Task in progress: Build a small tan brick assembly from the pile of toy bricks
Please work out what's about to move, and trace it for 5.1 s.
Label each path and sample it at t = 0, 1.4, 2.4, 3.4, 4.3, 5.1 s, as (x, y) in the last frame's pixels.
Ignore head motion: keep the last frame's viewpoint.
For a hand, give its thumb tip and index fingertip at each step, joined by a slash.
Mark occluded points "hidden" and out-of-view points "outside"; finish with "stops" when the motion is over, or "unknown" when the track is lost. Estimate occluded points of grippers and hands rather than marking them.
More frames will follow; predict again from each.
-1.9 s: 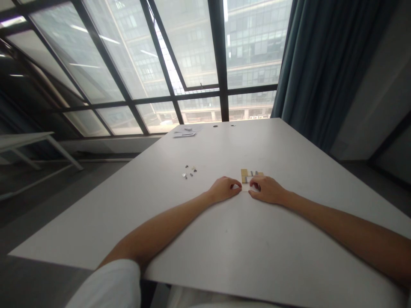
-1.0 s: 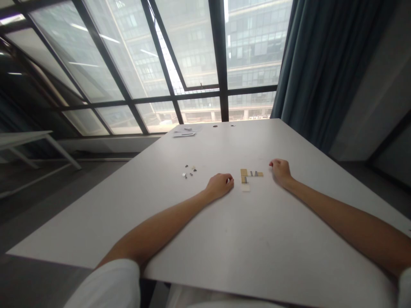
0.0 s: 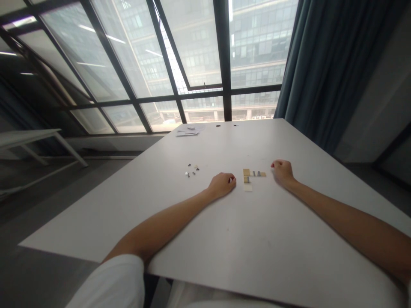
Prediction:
dark gray square tile: (187, 173) (187, 173) (190, 172) (233, 175) (243, 187) (244, 186)
left hand: (235, 180)/(235, 182) (185, 172)/(184, 169) (189, 172)/(190, 169) (232, 177)/(232, 175) (241, 191)/(243, 187) (242, 188)/(243, 186)
right hand: (274, 165)/(271, 168) (275, 165)/(271, 168) (275, 166)/(271, 168) (275, 164)/(270, 167) (247, 189)/(245, 187) (248, 187)/(246, 185)

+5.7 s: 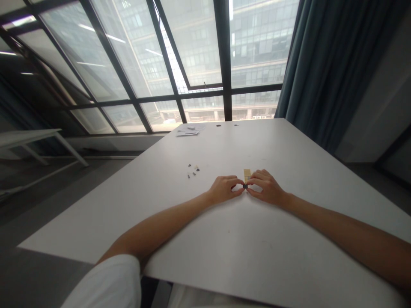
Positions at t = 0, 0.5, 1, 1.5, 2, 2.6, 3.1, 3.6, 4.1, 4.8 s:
dark gray square tile: (245, 187) (245, 186) (245, 186) (258, 171) (255, 179) stops
left hand: (242, 188)/(244, 186) (243, 189)/(244, 186) (243, 188)/(244, 185) (243, 188)/(242, 184) (242, 185)/(241, 185) (241, 184)/(241, 186) (240, 183)/(241, 186) (239, 183)/(237, 189) (236, 181)/(229, 189) (237, 184)/(231, 190)
right hand: (249, 187)/(247, 186) (249, 187)/(248, 186) (249, 187)/(248, 187) (261, 173)/(261, 173) (259, 180)/(258, 182) (257, 180)/(257, 182) (258, 180)/(258, 181) (263, 170)/(260, 174) (252, 195)/(253, 199) (251, 195)/(257, 200)

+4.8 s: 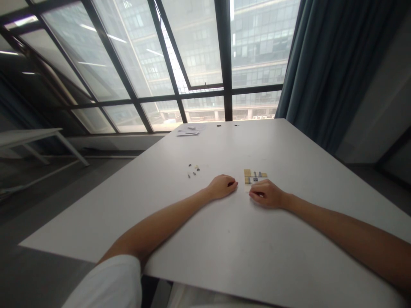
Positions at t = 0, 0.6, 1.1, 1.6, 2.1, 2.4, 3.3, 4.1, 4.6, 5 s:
small cream brick: (196, 167) (196, 167) (196, 167) (196, 167) (196, 167) (196, 167) (196, 165) (242, 181) (244, 186) (245, 185)
left hand: (238, 184)/(231, 190) (238, 185)/(232, 190) (238, 185)/(232, 190) (238, 185)/(232, 190) (221, 166)/(219, 169) (200, 160)/(200, 161) (197, 164)/(194, 163) (238, 183)/(239, 180) (241, 188)/(242, 184) (241, 187)/(242, 183)
right hand: (251, 195)/(257, 200) (251, 194)/(259, 199) (251, 194)/(260, 199) (252, 193)/(260, 199) (252, 193)/(260, 199) (251, 193)/(261, 199) (252, 193)/(261, 199) (249, 187)/(246, 178) (249, 188)/(247, 185) (249, 188)/(248, 184)

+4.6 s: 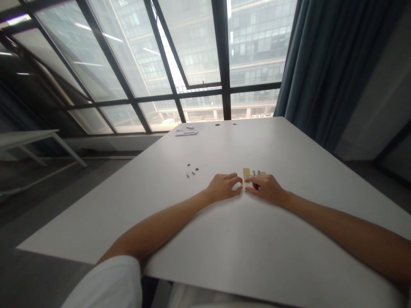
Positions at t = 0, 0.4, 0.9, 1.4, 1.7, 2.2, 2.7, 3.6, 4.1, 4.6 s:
small cream brick: (243, 185) (244, 184) (244, 184) (244, 184) (244, 184) (244, 184) (256, 169) (262, 178) stops
left hand: (240, 187)/(241, 183) (241, 186)/(241, 182) (241, 186)/(241, 182) (241, 186)/(242, 182) (241, 186)/(242, 182) (241, 186)/(241, 182) (239, 181)/(240, 177) (236, 179)/(238, 174) (235, 179)/(237, 169) (234, 179)/(235, 181)
right hand: (248, 187)/(246, 183) (248, 186)/(247, 182) (248, 187)/(246, 182) (249, 187)/(247, 183) (249, 186)/(247, 183) (249, 187)/(247, 184) (257, 172)/(256, 169) (264, 181)/(264, 179) (265, 180)/(264, 178) (258, 167)/(262, 174)

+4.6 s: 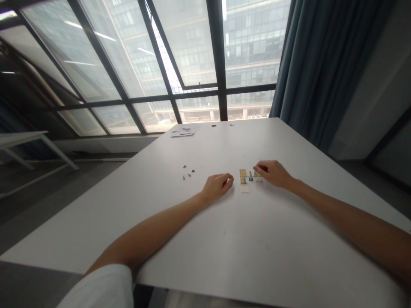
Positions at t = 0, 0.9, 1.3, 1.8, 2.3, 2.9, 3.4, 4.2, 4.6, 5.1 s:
narrow gray brick: (189, 175) (189, 175) (189, 175) (189, 175) (189, 175) (190, 176) (192, 173) (236, 185) (240, 188) (240, 187)
left hand: (231, 180)/(231, 182) (232, 187)/(229, 192) (233, 187)/(229, 192) (233, 187)/(229, 191) (229, 182)/(226, 183) (189, 174)/(190, 172) (189, 175)/(191, 174) (231, 187)/(234, 185) (235, 191)/(238, 188) (236, 189)/(237, 187)
right hand: (255, 168)/(259, 175) (242, 210)/(248, 211) (242, 210)/(247, 211) (243, 210)/(247, 211) (243, 209)/(247, 211) (243, 209)/(248, 211) (243, 209)/(247, 211) (243, 191)/(241, 185) stops

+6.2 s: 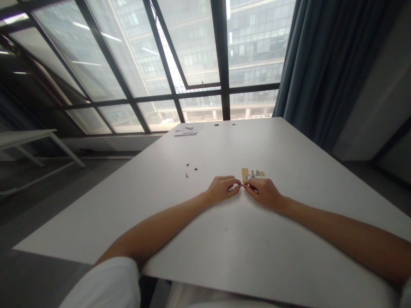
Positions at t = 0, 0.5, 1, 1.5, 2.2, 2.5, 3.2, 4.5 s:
narrow gray brick: (243, 185) (243, 185) (243, 186) (242, 186) (242, 187) (254, 173) (255, 183) (254, 183)
left hand: (239, 187)/(240, 186) (239, 187)/(240, 185) (239, 188)/(240, 186) (239, 188)/(240, 186) (239, 188)/(241, 186) (236, 183)/(240, 181) (235, 182)/(240, 180) (233, 181)/(237, 178)
right hand: (246, 186)/(245, 188) (247, 187)/(245, 187) (246, 187)/(245, 188) (246, 187)/(245, 187) (246, 188)/(245, 188) (257, 175)/(256, 175) (258, 182)/(258, 184) (261, 174)/(262, 181)

